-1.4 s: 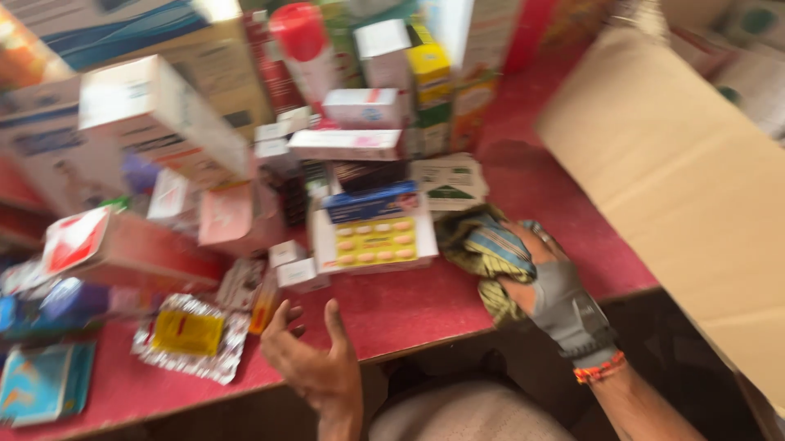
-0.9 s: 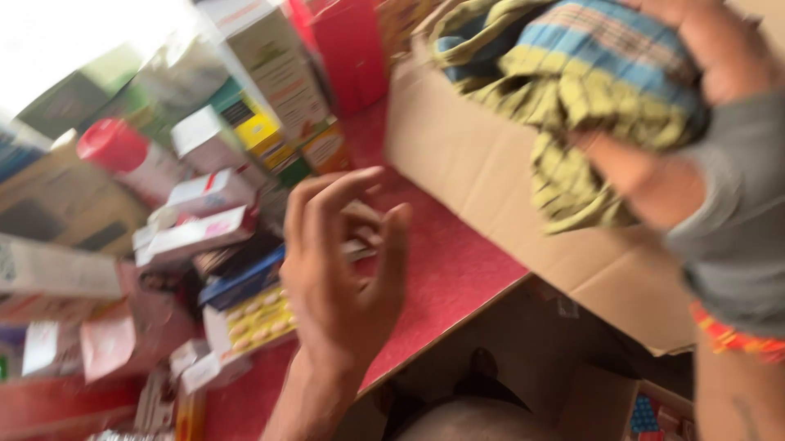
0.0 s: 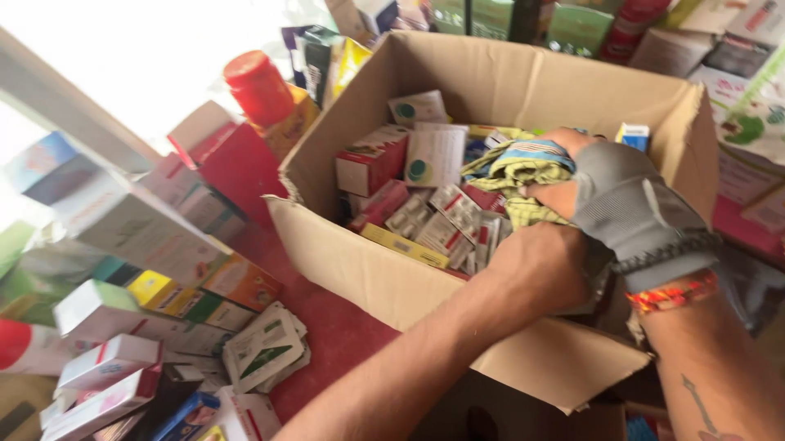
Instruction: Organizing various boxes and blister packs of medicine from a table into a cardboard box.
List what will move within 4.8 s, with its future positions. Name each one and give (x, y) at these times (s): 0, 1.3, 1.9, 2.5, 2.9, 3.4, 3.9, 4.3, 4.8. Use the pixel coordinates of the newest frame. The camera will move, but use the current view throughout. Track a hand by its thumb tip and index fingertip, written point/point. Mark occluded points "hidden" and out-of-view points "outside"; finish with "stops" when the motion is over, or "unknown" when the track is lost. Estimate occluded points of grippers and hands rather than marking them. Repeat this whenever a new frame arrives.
yellow checked cloth with blue stripes: (521, 178) outside outside outside outside outside outside outside outside
left hand: (577, 279)/(567, 270) outside outside outside outside outside outside outside outside
right hand: (528, 191)/(544, 138) outside outside outside outside outside outside outside outside

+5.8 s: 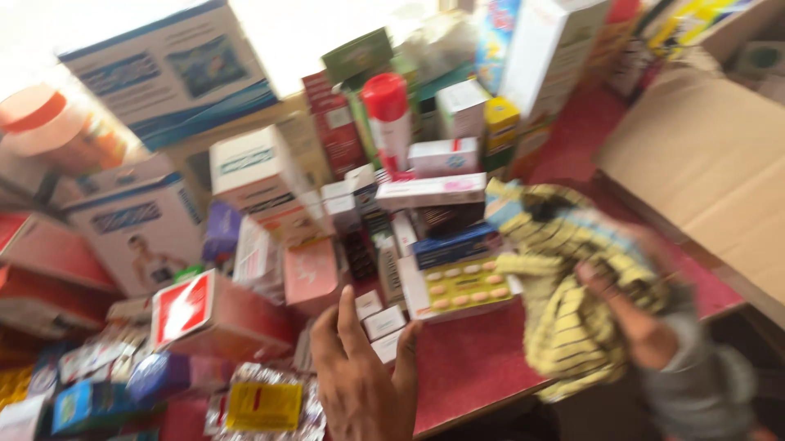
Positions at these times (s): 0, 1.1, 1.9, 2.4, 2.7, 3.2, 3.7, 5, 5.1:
yellow checked cloth with blue stripes: (567, 282) outside outside (772, 242) (645, 284) (635, 275) (601, 258) (570, 261) (578, 263)
silver blister pack of ten oval tablets: hidden outside outside (711, 222) (650, 242) (554, 273) (502, 268) (557, 317) (541, 309)
left hand: (426, 329)/(346, 289) outside/(779, 209) outside (667, 219)/(655, 200) (581, 293)/(568, 270) (576, 272)/(572, 240) (538, 275)/(531, 247) (589, 294)/(580, 261) (576, 285)/(578, 261)
right hand: (589, 271)/(595, 231) outside outside unknown

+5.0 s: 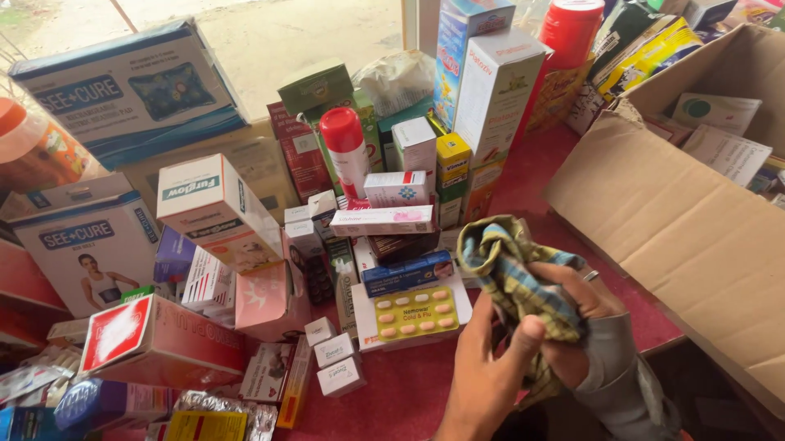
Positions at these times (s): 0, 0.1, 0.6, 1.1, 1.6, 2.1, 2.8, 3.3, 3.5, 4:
yellow checked cloth with blue stripes: (515, 282) (524, 284) (540, 283) (527, 293) (545, 299) (557, 279) outside outside outside outside
silver blister pack of ten oval tablets: (500, 337) (485, 329) (417, 292) (387, 322) (411, 312) (403, 311) stops
bunch of blister strips with red and white labels: hidden hidden hidden hidden hidden hidden hidden outside (771, 229) (761, 234)
left hand: (527, 315)/(524, 282) (516, 306)/(522, 282) (394, 315)/(402, 304) (364, 321)/(332, 310) (411, 324)/(344, 304) (568, 361)/(475, 266) outside/(778, 191) (771, 209)/(760, 181) (765, 249)/(744, 216) (758, 302)/(760, 219)
right hand: (535, 320)/(532, 267) (541, 309)/(539, 260) (553, 270)/(564, 238) (538, 280)/(545, 248) (555, 286)/(562, 256) (581, 259)/(580, 232) outside outside outside outside

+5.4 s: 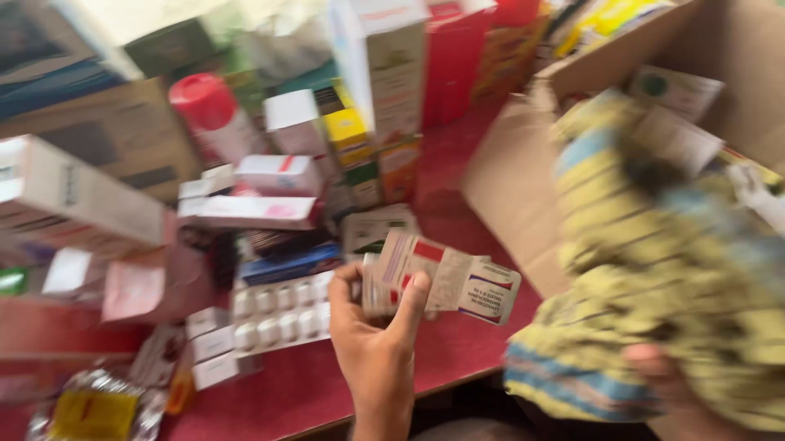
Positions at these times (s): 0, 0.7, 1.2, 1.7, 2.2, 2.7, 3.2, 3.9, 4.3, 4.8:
yellow checked cloth with blue stripes: hidden (428, 312) (412, 309) (441, 323) (455, 325) (419, 351) (390, 346) (455, 345) stops
bunch of blister strips with red and white labels: (442, 279) (372, 349) (364, 344) (338, 336) (369, 347) (337, 343) (343, 365) (302, 310) (304, 312) (303, 317)
left hand: (423, 279)/(379, 260) (357, 365)/(353, 330) (344, 364)/(339, 332) (323, 362)/(316, 346) (355, 399)/(350, 386) (332, 374)/(323, 361) (336, 372)/(317, 342) (275, 322)/(227, 276) (282, 340)/(224, 283) (272, 352)/(218, 294)

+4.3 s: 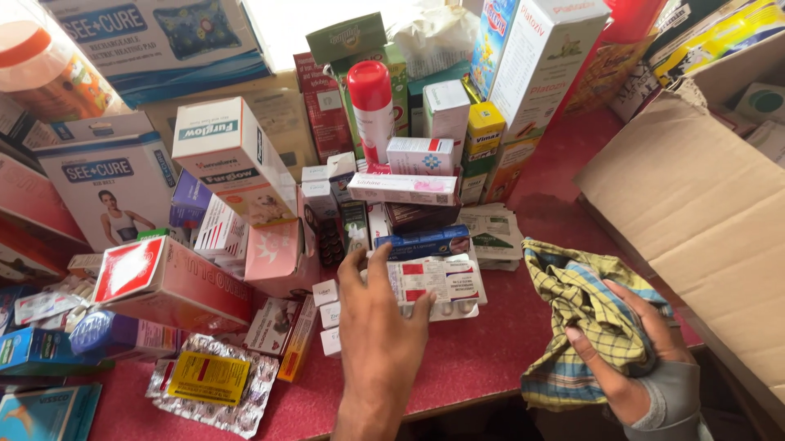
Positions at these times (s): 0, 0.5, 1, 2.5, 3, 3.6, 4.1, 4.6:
yellow checked cloth with blue stripes: (589, 321) (596, 317) (750, 259) outside outside outside outside (573, 251)
bunch of blister strips with red and white labels: (432, 279) (436, 282) (416, 288) stops
long white medicine box with red stripes: hidden hidden hidden (761, 263) outside outside (643, 173) (590, 202)
left hand: (425, 297)/(377, 240) (421, 304)/(380, 246) (734, 338)/(714, 185) (738, 234)/(760, 240) outside outside (689, 182)/(676, 176) (512, 262)/(499, 221)
right hand: (575, 335)/(606, 283) (583, 331)/(618, 275) (759, 312)/(769, 217) outside outside outside outside (575, 295)/(603, 211)

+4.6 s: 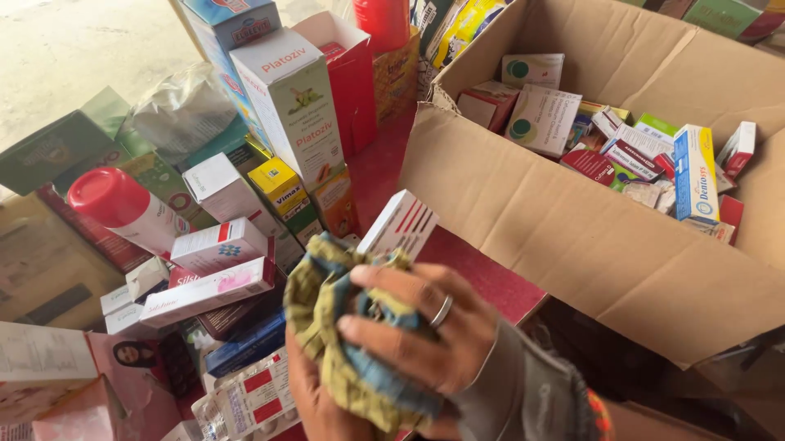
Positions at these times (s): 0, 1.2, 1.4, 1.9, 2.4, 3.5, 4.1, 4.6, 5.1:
yellow checked cloth with blue stripes: (356, 331) (372, 363) (417, 298) (417, 355) (401, 341) (402, 325) (407, 322) hidden hidden
long white medicine box with red stripes: (395, 233) (325, 286) (358, 304) (324, 325) outside (91, 404) (78, 406) (74, 402) hidden
left hand: (342, 327)/(322, 284) (301, 340)/(317, 303) (352, 351)/(350, 307) (291, 361)/(317, 323) outside outside/(46, 434) outside (44, 410)/(42, 383) (562, 153)/(565, 123)
right hand: (380, 368)/(362, 284) (364, 407)/(377, 326) (394, 329)/(414, 250) (406, 380)/(400, 334) (402, 358)/(388, 319) (402, 345)/(387, 305) (407, 340)/(397, 307) unknown

